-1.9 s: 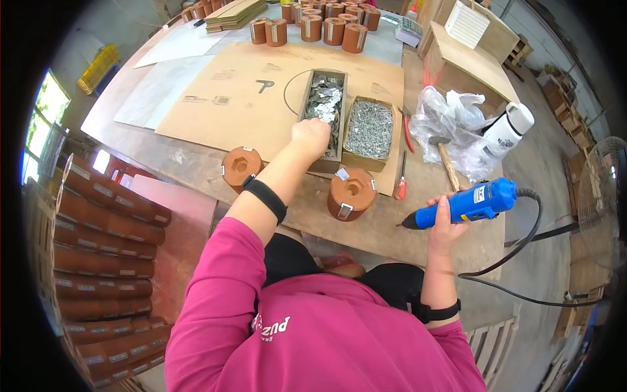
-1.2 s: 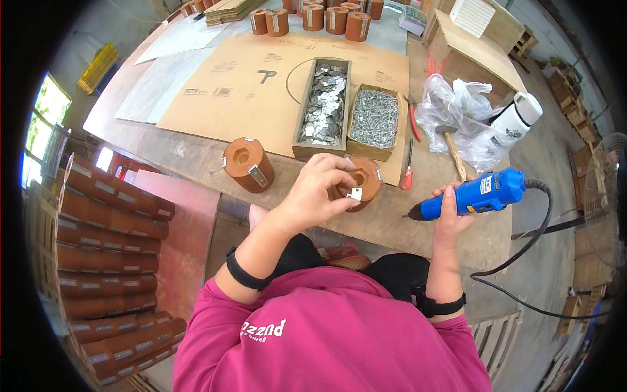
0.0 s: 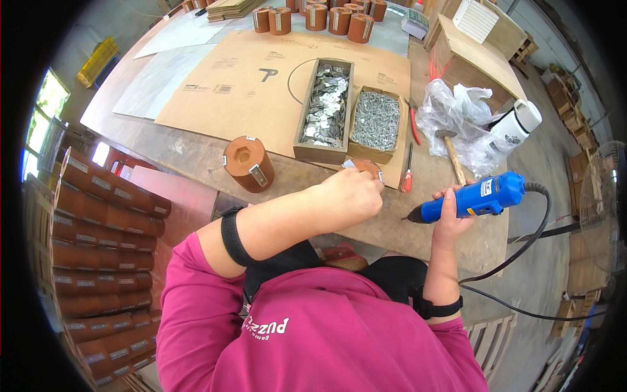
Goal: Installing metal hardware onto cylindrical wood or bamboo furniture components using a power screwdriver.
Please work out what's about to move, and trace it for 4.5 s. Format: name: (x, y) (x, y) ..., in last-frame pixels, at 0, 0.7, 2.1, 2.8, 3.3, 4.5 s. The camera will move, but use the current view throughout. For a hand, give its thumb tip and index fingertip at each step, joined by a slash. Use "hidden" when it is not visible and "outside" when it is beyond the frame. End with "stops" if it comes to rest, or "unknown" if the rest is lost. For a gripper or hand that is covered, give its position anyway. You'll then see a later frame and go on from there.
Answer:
blue electric screwdriver: (470, 200) (472, 199) (467, 193) (465, 190) (462, 190) (506, 220)
brown wooden cylinder: (364, 172) (362, 182) stops
left hand: (358, 205)/(359, 201) (361, 208)/(361, 184) (354, 211)/(356, 197) (361, 201)/(356, 163) (365, 143)/(367, 134) (350, 210)/(354, 198)
right hand: (448, 191)/(468, 179) (453, 190)/(469, 179) (442, 187)/(462, 174) (432, 188)/(458, 173) (432, 188)/(456, 172) (543, 232)/(538, 167)

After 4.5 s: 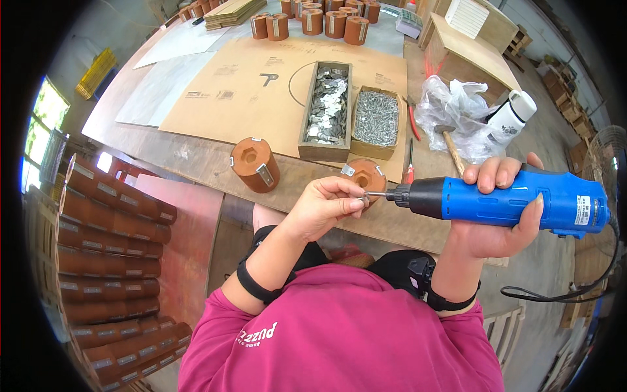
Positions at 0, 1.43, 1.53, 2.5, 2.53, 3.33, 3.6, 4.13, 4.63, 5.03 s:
blue electric screwdriver: (505, 200) (466, 135) (463, 131) (439, 107) (438, 106) (470, 136) (478, 167) (469, 192) stops
brown wooden cylinder: (364, 179) (363, 182) (363, 181) (363, 183) (363, 182) (365, 182) (363, 184) (352, 186) (362, 179) (360, 182)
small metal plate: hidden (365, 203) (365, 202) (366, 204) (366, 203) (365, 198) (363, 198) (363, 167) (378, 170) (377, 169)
left hand: (355, 203)/(359, 191) (357, 209)/(370, 192) (357, 208)/(369, 190) (374, 210)/(363, 189) (374, 210)/(363, 189) (368, 209)/(362, 185) (364, 210)/(361, 188) (335, 202)/(344, 182) (367, 203)/(359, 175) (332, 129)/(328, 120)
right hand: (541, 208)/(530, 147) (417, 141)/(437, 102) (411, 139)/(431, 101) (373, 137)/(391, 99) (373, 137)/(391, 98) (432, 139)/(443, 102) (458, 162)/(471, 140) (448, 186)/(465, 173) (450, 184)/(466, 170) (451, 189)/(466, 175)

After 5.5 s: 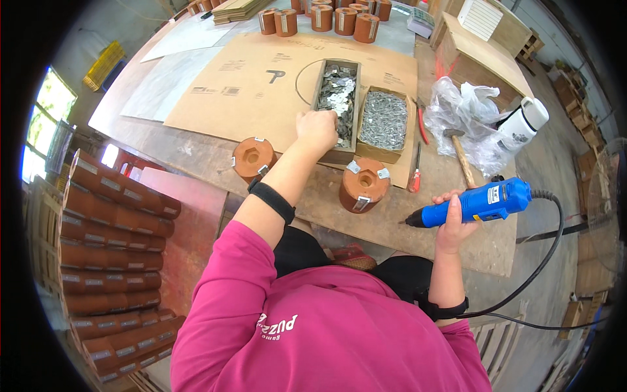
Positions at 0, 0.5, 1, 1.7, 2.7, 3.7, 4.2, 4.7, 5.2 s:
blue electric screwdriver: (472, 205) (473, 203) (471, 200) (470, 198) (468, 189) (495, 211) (495, 185) (478, 136) (458, 127)
small screw: hidden hidden hidden hidden hidden (370, 212) (376, 212) (368, 196) (367, 196)
left hand: (331, 133)/(331, 128) (335, 136)/(335, 129) (364, 190)/(368, 183) (365, 209)/(368, 185) (386, 128)/(380, 124) (358, 214)/(363, 208) (366, 215)/(370, 212) (364, 209)/(372, 192) (364, 213)/(371, 190)
right hand: (455, 197)/(471, 183) (456, 196)/(472, 183) (453, 194)/(470, 181) (455, 191)/(471, 180) (449, 184)/(465, 173) (537, 219)/(527, 154) (532, 197)/(509, 115) (452, 143)/(459, 98) (406, 142)/(433, 103)

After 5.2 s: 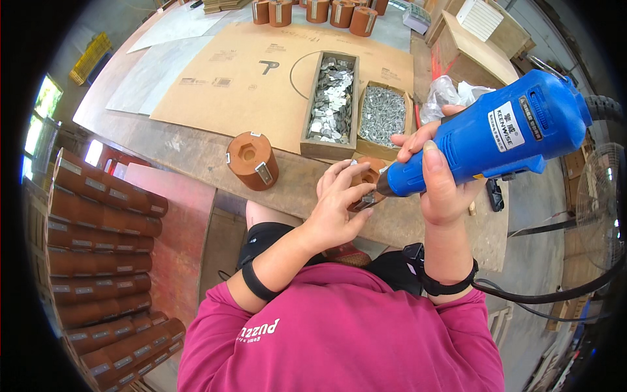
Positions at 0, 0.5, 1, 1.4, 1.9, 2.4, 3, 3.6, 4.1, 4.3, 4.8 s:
blue electric screwdriver: (485, 139) (475, 120) (461, 109) (460, 110) (466, 147) (440, 160) (438, 151) stops
red-handled screwdriver: (414, 174) (414, 174) (414, 174) (414, 174) (414, 174) (414, 174) (438, 185) (422, 182) (402, 183) (407, 175) (408, 180)
left hand: (365, 212)/(373, 188) (375, 216)/(372, 177) (373, 211)/(368, 189) (372, 211)/(367, 189) (370, 214)/(361, 179) (366, 208)/(346, 164) (367, 205)/(351, 164) (369, 211)/(368, 192) (370, 213)/(367, 196) (369, 212)/(369, 196) (371, 211)/(377, 192)
right hand: (422, 146)/(449, 107) (413, 132)/(430, 99) (398, 132)/(416, 100) (402, 134)/(418, 96) (453, 141)/(459, 137) (431, 171)/(450, 151) (427, 184)/(436, 170) (451, 154)/(424, 175) (412, 155)/(399, 175) (407, 156)/(401, 176) (405, 179)/(395, 191)

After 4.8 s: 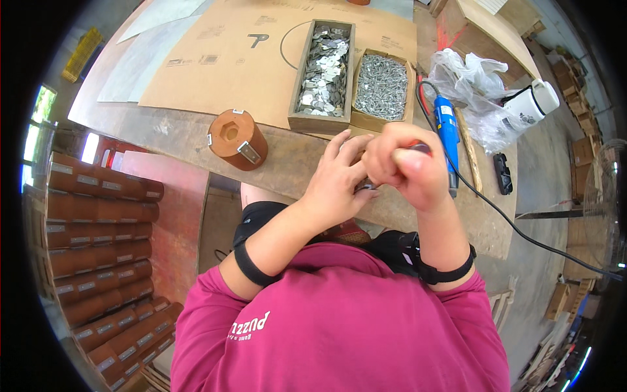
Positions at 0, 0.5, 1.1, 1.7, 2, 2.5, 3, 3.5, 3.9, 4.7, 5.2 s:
red-handled screwdriver: (407, 162) (439, 182) (415, 171) (408, 161) (406, 178) (431, 180) (406, 177) (398, 169) (400, 169) (419, 162) (400, 174)
left hand: (369, 191)/(374, 171) (364, 199)/(366, 173) (361, 194)/(362, 171) (358, 196)/(363, 177) (365, 192)/(370, 169) (373, 204)/(366, 178) (368, 206)/(363, 182) (369, 203)/(366, 181) (369, 203)/(367, 183) (369, 205)/(368, 184) (366, 207)/(371, 183)
right hand: (403, 160)/(392, 174) (478, 148)/(446, 166) (447, 139)/(421, 156) (421, 145)/(403, 168) (401, 172)/(392, 182) (466, 147)/(436, 166) (426, 147)/(409, 165) (422, 144)/(398, 156) (434, 151)/(399, 165) (397, 153)/(406, 165) (397, 159)/(400, 164)

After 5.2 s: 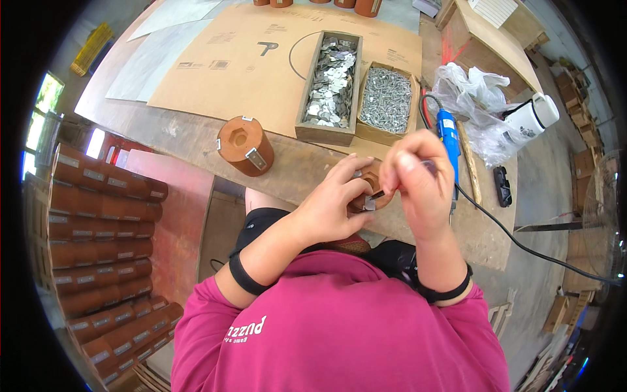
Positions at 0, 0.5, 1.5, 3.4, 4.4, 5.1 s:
brown wooden cylinder: (370, 185) (366, 185) (363, 183) outside outside outside
brown wooden cylinder: (246, 146) (246, 146) (246, 146) hidden (247, 145) (373, 180)
red-handled screwdriver: (400, 184) (406, 178) (425, 166) (417, 177) (416, 165) (416, 165)
left hand: (367, 216)/(372, 193) (371, 213)/(373, 196) (358, 212)/(337, 180) outside (273, 165)/(238, 130) (372, 210)/(367, 156)
right hand: (398, 170)/(400, 175) (400, 185)/(403, 184) (410, 173)/(412, 173) (405, 182)/(409, 180) (430, 166)/(431, 162) (437, 159)/(459, 149)

